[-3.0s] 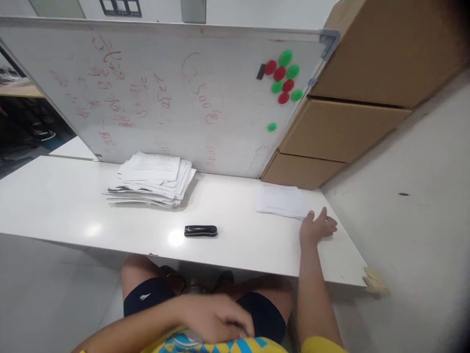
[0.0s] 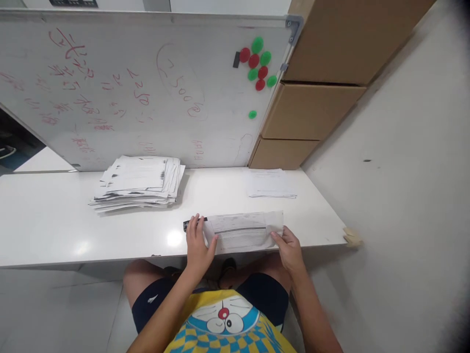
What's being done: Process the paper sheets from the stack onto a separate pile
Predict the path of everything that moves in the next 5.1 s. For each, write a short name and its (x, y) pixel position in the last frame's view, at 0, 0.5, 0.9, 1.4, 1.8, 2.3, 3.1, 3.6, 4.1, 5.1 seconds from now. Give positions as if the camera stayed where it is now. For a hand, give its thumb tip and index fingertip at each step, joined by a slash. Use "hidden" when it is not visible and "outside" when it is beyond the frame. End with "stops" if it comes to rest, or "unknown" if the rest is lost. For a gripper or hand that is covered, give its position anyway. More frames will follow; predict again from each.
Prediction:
black stapler: (192, 225) (192, 225) (192, 225) (202, 222) (202, 220) (202, 220) (204, 221) (203, 221) (199, 223) (199, 223)
paper sheets with a dark stripe: (244, 231) (234, 233) (233, 233) (248, 229) (244, 235) (237, 235) (273, 209) (269, 181) stops
paper sheets with black edge smudges: (137, 174) (137, 174) (137, 174) (137, 174) (137, 174) (137, 174) (137, 174) (137, 174) (140, 174) (236, 247)
left hand: (215, 233)/(206, 216) (209, 238)/(208, 237) (209, 243)/(212, 240) (204, 224)/(204, 218) (205, 223)/(204, 218) (205, 225)/(209, 214) (203, 223)/(208, 211) (205, 227)/(208, 213) (155, 182)/(153, 179) (198, 233)/(209, 219)
right hand: (270, 230)/(268, 225) (262, 233)/(263, 225) (260, 242)/(252, 239) (268, 233)/(264, 230) (265, 235)/(260, 234) (256, 233)/(251, 230) (292, 211)/(289, 205) (286, 179)/(290, 169) (296, 235)/(294, 228) (254, 242)/(248, 230)

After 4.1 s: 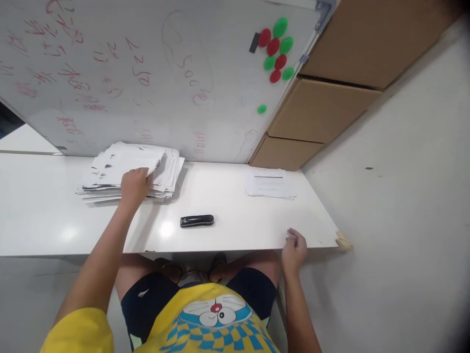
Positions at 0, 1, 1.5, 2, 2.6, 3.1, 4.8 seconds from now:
black stapler: (197, 221) (197, 221) (197, 221) (197, 221) (197, 221) (201, 219) (209, 217)
paper sheets with black edge smudges: (134, 164) (236, 250) (253, 226) (253, 231) (248, 229) (244, 231) hidden
left hand: (151, 174)/(148, 170) (198, 233)/(208, 218) (223, 238)/(225, 233) (224, 240)/(226, 233) (205, 230)/(207, 217) (203, 221)/(207, 214) (206, 221)/(210, 213)
right hand: (293, 237)/(290, 229) (255, 245)/(248, 231) (267, 224)/(265, 220) (269, 230)/(270, 221) (270, 231)/(268, 227) (267, 235)/(263, 231) unknown

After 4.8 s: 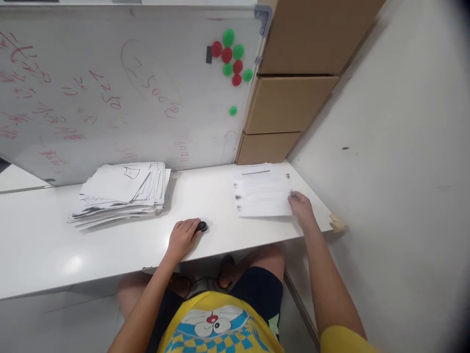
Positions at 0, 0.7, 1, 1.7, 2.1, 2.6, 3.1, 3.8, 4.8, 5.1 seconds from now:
black stapler: (195, 227) (191, 225) (184, 234) stops
paper sheets with an outline drawing: (117, 181) (117, 181) (115, 184) (210, 223) (229, 239) (230, 242) (236, 230) (243, 238) (243, 236) (241, 241)
white lightly printed paper sheets: hidden hidden hidden hidden hidden hidden (161, 192) (133, 180) stops
left hand: (198, 230)/(201, 220) (195, 231)/(203, 220) (148, 196)/(150, 186) (211, 263)/(221, 246) (203, 260)/(205, 249) (194, 244)/(201, 242) (129, 200)/(133, 211) (210, 251)/(199, 219) (209, 244)/(206, 256) (215, 250)/(220, 241)

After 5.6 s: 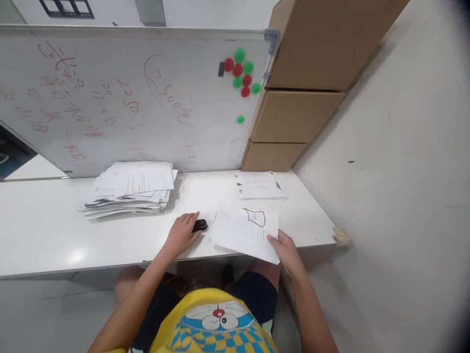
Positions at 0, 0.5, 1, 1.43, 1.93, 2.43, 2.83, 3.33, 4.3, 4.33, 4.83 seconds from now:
paper sheets with an outline drawing: (246, 232) (240, 232) (233, 235) (226, 237) (224, 236) (258, 186) (256, 183) (259, 186) stops
white lightly printed paper sheets: (143, 177) (143, 177) (143, 177) (143, 177) (143, 177) (143, 177) (143, 177) (139, 178) (236, 247) (237, 248) (234, 244)
left hand: (200, 233)/(202, 220) (196, 228)/(197, 223) (198, 229)/(198, 223) (199, 231)/(200, 221) (196, 226)/(201, 218) (196, 225)/(200, 215) (195, 229)/(199, 220) (157, 189)/(155, 182) (152, 200)/(158, 193) (151, 201)/(158, 194) (230, 258)/(241, 250)
right hand: (264, 237)/(261, 231) (257, 234)/(254, 230) (253, 235)/(247, 230) (249, 236)/(243, 234) (247, 235)/(239, 228) (277, 190)/(275, 182) (276, 183)/(279, 175) (291, 218)/(291, 212) (253, 242)/(254, 236) (254, 243)/(256, 238) (263, 243)/(259, 240)

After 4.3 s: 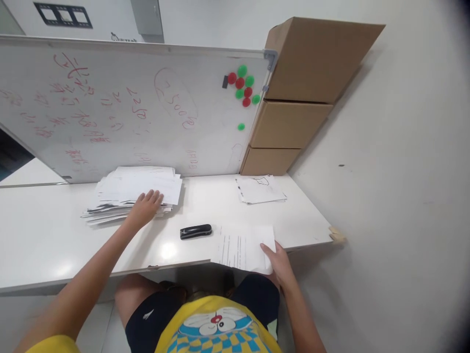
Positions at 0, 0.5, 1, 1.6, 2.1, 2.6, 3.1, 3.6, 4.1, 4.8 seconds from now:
white lightly printed paper sheets: (244, 247) (241, 243) (262, 234) (258, 243) (240, 229) (234, 238) (234, 237) (233, 231) (265, 190) (261, 188)
left hand: (157, 203)/(164, 197) (238, 257)/(248, 249) (229, 232)/(215, 211) (221, 250)/(231, 242) (203, 232)/(200, 225) (202, 232)/(196, 231) (203, 232)/(211, 222) (202, 233)/(212, 224) (203, 233)/(208, 224) (172, 205)/(169, 196)
right hand: (260, 242)/(261, 237) (269, 242)/(263, 240) (278, 244)/(277, 242) (273, 240)/(272, 238) (261, 235)/(258, 232) (257, 241)/(252, 237) (255, 241)/(250, 235) (256, 238)/(249, 232) (285, 196)/(281, 188) (300, 203)/(301, 197)

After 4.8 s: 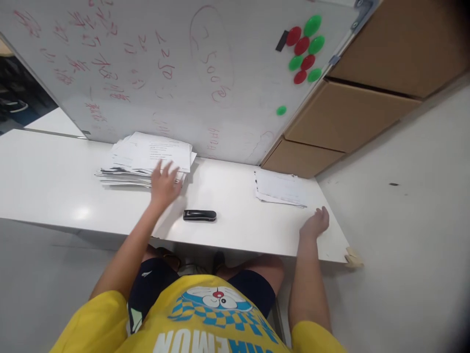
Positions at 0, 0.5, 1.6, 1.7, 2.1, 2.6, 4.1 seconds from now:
paper sheets with printed text: (163, 155) (171, 167) (263, 234) (258, 236) (266, 239) (271, 239) (237, 234)
left hand: (181, 182)/(179, 171) (174, 187)/(178, 189) (180, 180)/(186, 179) (204, 198)/(212, 191) (266, 264)/(276, 253) (239, 222)/(238, 217) (203, 216)/(206, 209)
right hand: (319, 210)/(322, 205) (282, 227)/(279, 223) (279, 245)/(280, 237) (276, 245)/(277, 237) (282, 247)/(281, 241) (281, 239)/(282, 235) (258, 239)/(253, 230)

